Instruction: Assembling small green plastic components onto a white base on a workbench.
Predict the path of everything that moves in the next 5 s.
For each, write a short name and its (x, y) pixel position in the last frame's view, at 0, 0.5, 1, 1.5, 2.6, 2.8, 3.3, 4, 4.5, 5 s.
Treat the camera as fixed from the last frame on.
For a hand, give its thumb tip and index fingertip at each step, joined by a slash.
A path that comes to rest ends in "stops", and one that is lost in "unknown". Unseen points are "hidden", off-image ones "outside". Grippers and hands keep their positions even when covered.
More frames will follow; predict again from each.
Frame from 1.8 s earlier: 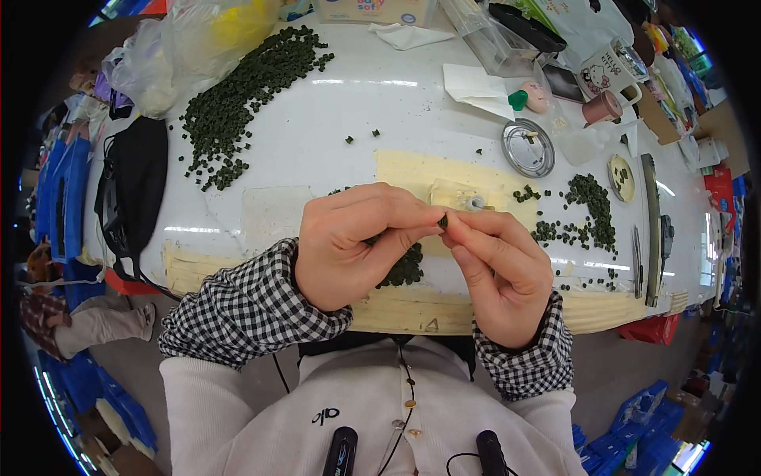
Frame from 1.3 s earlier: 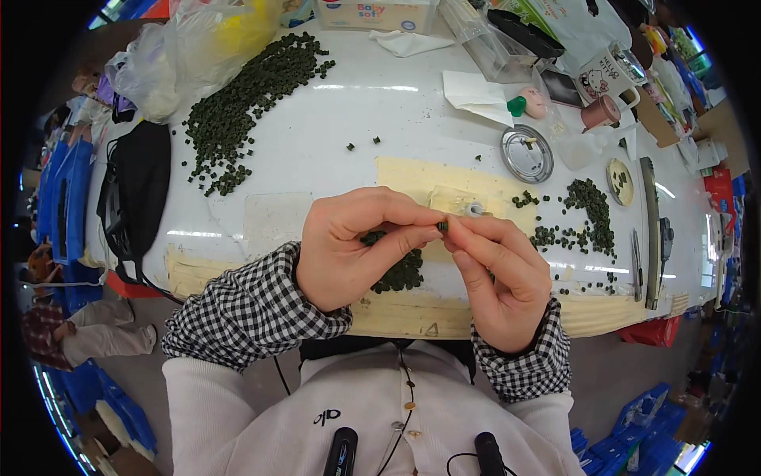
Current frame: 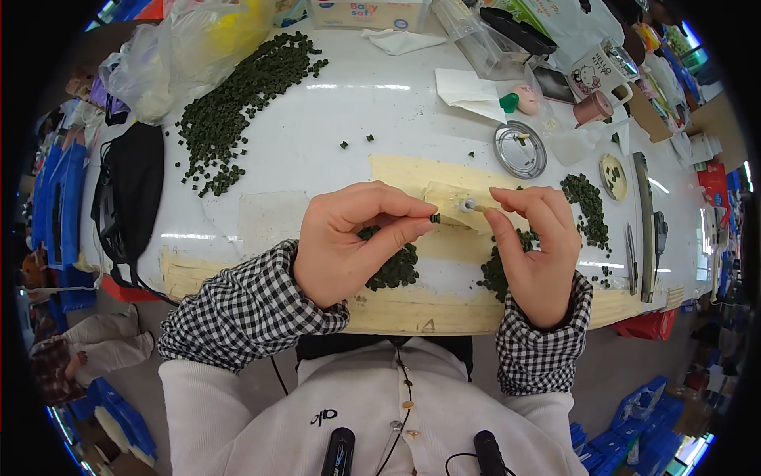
small green plastic component: (435, 218) (436, 221) (440, 231) (439, 232) (430, 212) (428, 213) (429, 212) (429, 217) (413, 184) (321, 148)
thin glue applicator needle: (480, 208) (478, 215) (475, 223) (469, 227) (468, 195) stops
left hand: (411, 230)/(425, 214) (413, 230)/(426, 216) (415, 240)/(431, 225) (414, 241)/(431, 225) (409, 225)/(421, 206) (407, 227)/(420, 208) (408, 226)/(424, 208) (412, 231)/(427, 210) (391, 198)/(401, 180) (381, 191)/(382, 179)
right hand: (499, 214)/(505, 195) (475, 206)/(479, 187) (494, 216)/(491, 202) (478, 217)/(476, 208) (492, 205)/(495, 180) (464, 245)/(457, 207) (451, 251)/(439, 213) (452, 254)/(439, 215) (491, 238)/(488, 211) (503, 243)/(508, 237)

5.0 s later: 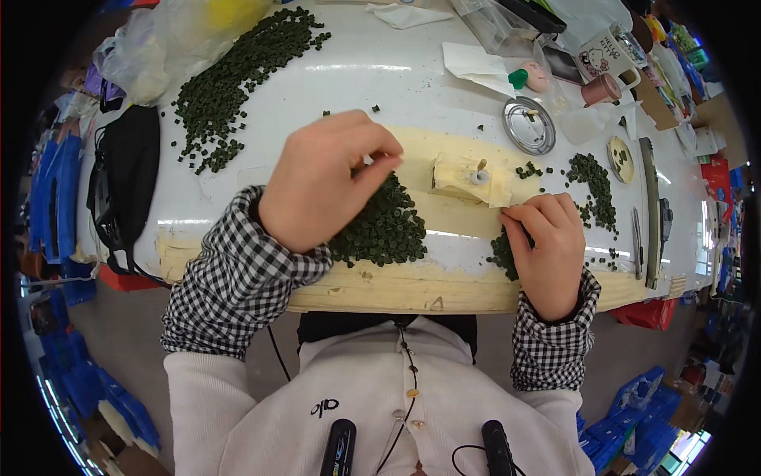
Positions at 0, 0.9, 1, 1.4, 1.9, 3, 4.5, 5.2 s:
small green plastic component: hidden hidden hidden hidden (445, 208) hidden (436, 191) (438, 190)
left hand: (385, 163)/(386, 150) (444, 251)/(452, 240) (443, 237)/(453, 228) (426, 198)/(441, 192) (429, 214)/(442, 199) (431, 209)/(440, 212) (416, 204)/(428, 182) (414, 202)/(425, 184)
right hand: (511, 219)/(517, 213) (500, 238)/(507, 228) (493, 235)/(498, 220) (474, 228)/(471, 199) (472, 232)/(470, 203) (456, 230)/(456, 196) (458, 240)/(442, 195) (494, 173)/(504, 158)

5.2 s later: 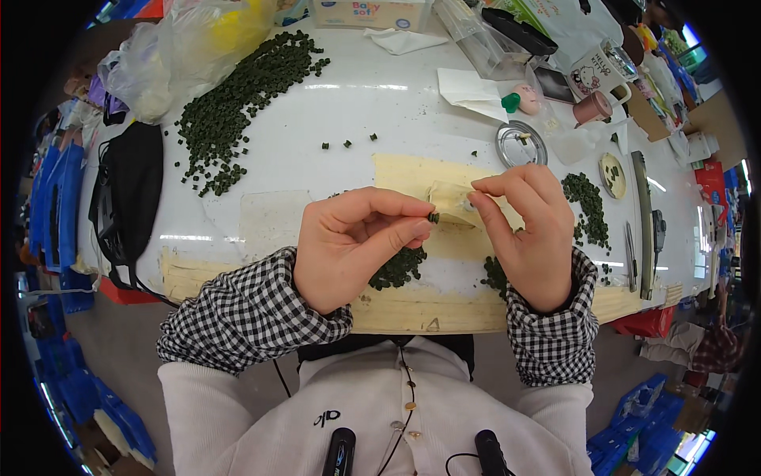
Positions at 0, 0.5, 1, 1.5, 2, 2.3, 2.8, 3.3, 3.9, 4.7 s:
thin glue applicator needle: (473, 194) (471, 222) (492, 205) (477, 192) stops
right hand: (487, 200)/(496, 185) (491, 213)/(487, 201) (506, 196)/(505, 193) (496, 215)/(496, 187) (450, 257)/(437, 221) stops

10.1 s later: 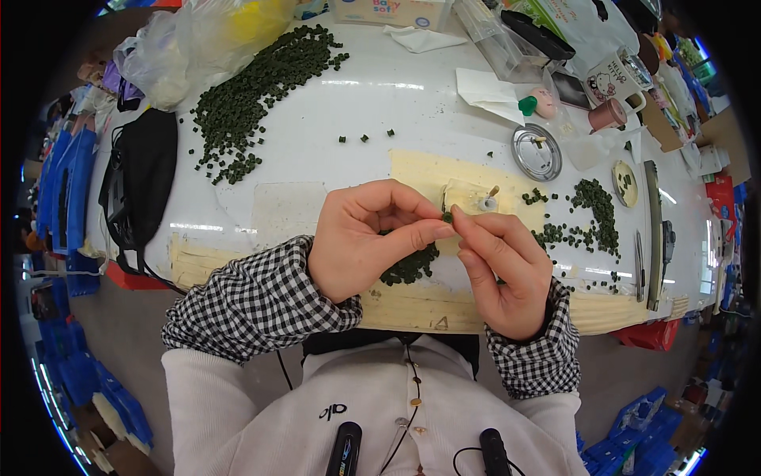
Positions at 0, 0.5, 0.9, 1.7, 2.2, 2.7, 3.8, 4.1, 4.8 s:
left hand: (435, 234)/(435, 218) (437, 231)/(433, 218) (435, 234)/(435, 218) (435, 233)/(435, 217) (431, 224)/(441, 207) (428, 226)/(440, 208) (426, 231)/(439, 209) (428, 234)/(441, 212) (422, 211)/(442, 186)

